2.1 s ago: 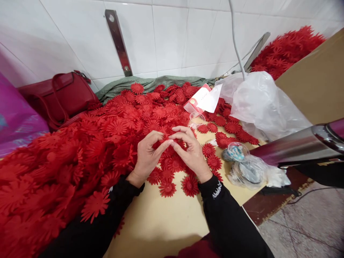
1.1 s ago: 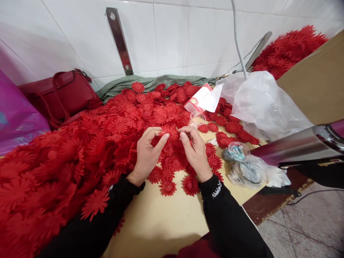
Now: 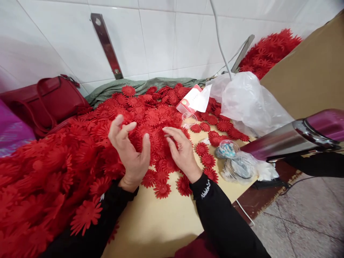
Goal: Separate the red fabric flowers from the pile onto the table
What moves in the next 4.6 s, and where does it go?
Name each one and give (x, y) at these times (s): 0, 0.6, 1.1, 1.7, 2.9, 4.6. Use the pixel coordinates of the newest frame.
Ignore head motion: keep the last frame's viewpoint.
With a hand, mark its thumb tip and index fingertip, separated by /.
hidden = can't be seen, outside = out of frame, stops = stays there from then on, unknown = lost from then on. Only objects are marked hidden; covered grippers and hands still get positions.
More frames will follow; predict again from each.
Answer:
left hand: (149, 137)/(138, 124) (175, 158)/(181, 157) (174, 157)/(178, 155) (173, 156)/(174, 147) (150, 138)/(144, 133) (143, 129)/(145, 118)
right hand: (171, 137)/(164, 131) (183, 131)/(181, 125) (193, 162)/(188, 154) (188, 173)/(192, 167) (170, 184)/(173, 164) (176, 141)/(173, 140)

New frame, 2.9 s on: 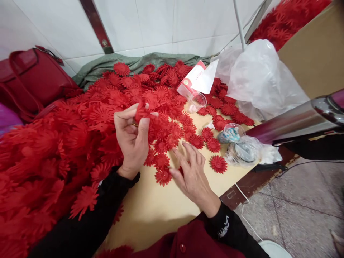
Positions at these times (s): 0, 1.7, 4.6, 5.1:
thick stack of red fabric flowers: (143, 113) (145, 109) hidden (165, 119)
left hand: (147, 119)/(140, 115) (139, 110)/(142, 97) unknown
right hand: (171, 168)/(174, 149) (177, 125)/(174, 124) unknown

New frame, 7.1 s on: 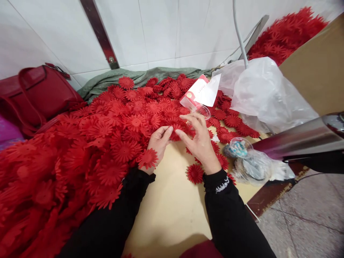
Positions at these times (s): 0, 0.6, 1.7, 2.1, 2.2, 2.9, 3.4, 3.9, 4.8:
right hand: (178, 131)/(179, 121) (179, 127)/(181, 135) (178, 132)/(178, 126) (181, 129)/(180, 127) (182, 128)/(180, 129) (194, 120)/(191, 128) (187, 122)/(185, 131) (179, 132)/(179, 131) (183, 131)/(190, 118)

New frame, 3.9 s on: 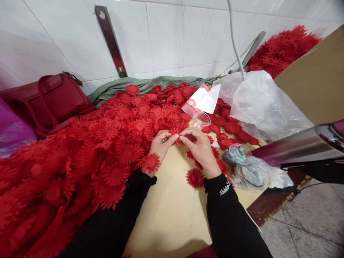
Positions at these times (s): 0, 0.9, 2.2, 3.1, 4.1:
thick stack of red fabric flowers: (177, 135) (181, 133) (171, 128) (178, 132) (179, 131)
left hand: (179, 136)/(174, 141) (174, 134)/(177, 134) (168, 129)/(166, 126) (179, 135)/(176, 134) (176, 133)/(174, 135)
right hand: (180, 137)/(180, 136) (184, 136)/(191, 124) (191, 139)/(183, 137) (182, 135)/(183, 132) (207, 128)/(206, 126)

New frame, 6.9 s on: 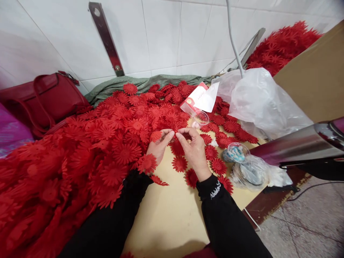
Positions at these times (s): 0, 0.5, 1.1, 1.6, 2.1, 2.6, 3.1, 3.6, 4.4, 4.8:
red fabric flower: hidden hidden hidden hidden hidden hidden (198, 127) (169, 147) hidden hidden
right hand: (179, 133)/(179, 134) (189, 128)/(188, 135) (179, 132)/(177, 127) (185, 132)/(184, 135) (179, 133)/(180, 135) (192, 128)/(188, 134) (201, 126)/(199, 128) (164, 142)/(155, 131) (185, 131)/(178, 135) (186, 130)/(182, 132)

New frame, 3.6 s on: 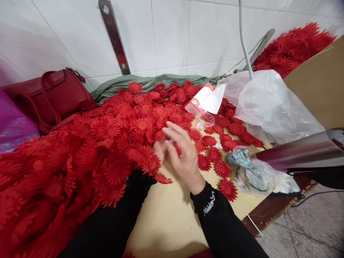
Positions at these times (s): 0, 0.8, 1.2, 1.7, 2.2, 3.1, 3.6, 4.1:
right hand: (169, 143)/(161, 132) (190, 132)/(183, 136) (192, 132)/(187, 133) (189, 132)/(187, 134) (191, 133)/(189, 135) (162, 147)/(151, 134) (183, 135)/(184, 136) (194, 130)/(194, 140)

